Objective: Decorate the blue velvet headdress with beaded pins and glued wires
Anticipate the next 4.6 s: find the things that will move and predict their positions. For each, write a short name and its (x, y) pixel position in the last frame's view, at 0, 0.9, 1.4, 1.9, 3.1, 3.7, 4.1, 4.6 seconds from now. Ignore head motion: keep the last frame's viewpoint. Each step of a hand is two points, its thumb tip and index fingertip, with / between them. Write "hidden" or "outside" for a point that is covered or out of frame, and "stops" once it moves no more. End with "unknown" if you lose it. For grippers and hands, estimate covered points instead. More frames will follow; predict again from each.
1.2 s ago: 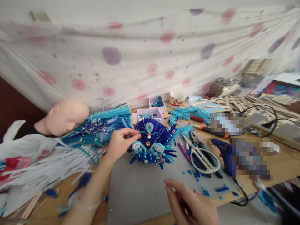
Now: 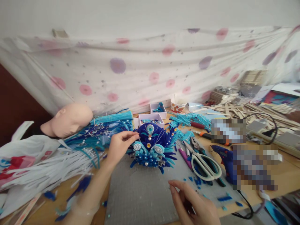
wire pins with dark blue beads: (136, 134) hidden hidden hidden hidden (148, 155) stops
wire pins with turquoise beads: hidden hidden hidden hidden (130, 146) (122, 159) (116, 167) (121, 178)
left hand: (139, 134)/(138, 135) (126, 129)/(133, 127) (130, 135)/(132, 135) (138, 145)/(141, 146) (141, 148)/(144, 150) (140, 153)/(144, 152) (137, 159)/(145, 153) (139, 165)/(147, 161)
right hand: (173, 189)/(168, 186) (159, 178)/(155, 175) (137, 162)/(136, 149) (137, 158)/(136, 151) (149, 167)/(146, 159) (142, 167)/(154, 152) (162, 165)/(156, 159) unknown

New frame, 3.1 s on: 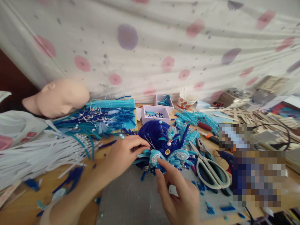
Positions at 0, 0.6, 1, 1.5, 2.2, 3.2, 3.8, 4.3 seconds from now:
pale green scissors: (208, 167) (208, 167) (208, 167) (208, 167) (208, 167) (203, 166) (241, 215) outside
blue velvet headdress: (160, 145) (158, 143) (158, 145) (157, 145) (152, 148) (155, 152) stops
wire pins with turquoise beads: (134, 142) (124, 159) (115, 172) (122, 187) (122, 189) (146, 158) stops
left hand: (146, 146)/(150, 149) (147, 153)/(151, 152) (143, 159)/(152, 154) (144, 168)/(154, 164) (144, 169)/(152, 164) (145, 155)/(147, 159) (145, 154)/(145, 158) (146, 156)/(147, 161)
right hand: (158, 173)/(155, 163) (146, 168)/(164, 154) (169, 169)/(164, 162) unknown

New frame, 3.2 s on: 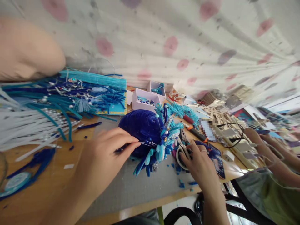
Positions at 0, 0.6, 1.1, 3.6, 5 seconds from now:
pale green scissors: (183, 152) (216, 189) (200, 205) (208, 198) (188, 182)
wire pins with turquoise beads: (138, 142) (134, 140) (137, 141) (136, 155) (140, 168)
left hand: (137, 140)/(139, 143) (137, 139)/(137, 143) (139, 141)/(139, 146) (124, 154)/(124, 140) (137, 161)/(147, 161)
right hand: (183, 152)/(186, 149) (231, 207)/(204, 188) outside/(192, 216) (236, 199)/outside (183, 184)/(188, 209)

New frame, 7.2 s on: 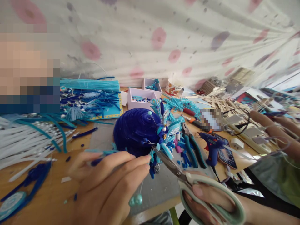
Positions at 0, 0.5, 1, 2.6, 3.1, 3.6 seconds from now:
pale green scissors: (190, 183) (188, 183) (183, 182) (188, 173) (183, 170) (203, 196)
wire pins with turquoise beads: (141, 184) (134, 175) (136, 166) (136, 193) (138, 199) outside
left hand: (125, 176)/(147, 168) (124, 165)/(141, 160) (143, 151)/(148, 155) (147, 170)/(155, 170) (138, 177)/(152, 170) (85, 196)/(107, 191)
right hand: (186, 180)/(196, 211) (182, 194)/(176, 200) (180, 196)/(190, 210) (180, 182)/(198, 194) (176, 179)/(193, 190) outside/(195, 197)

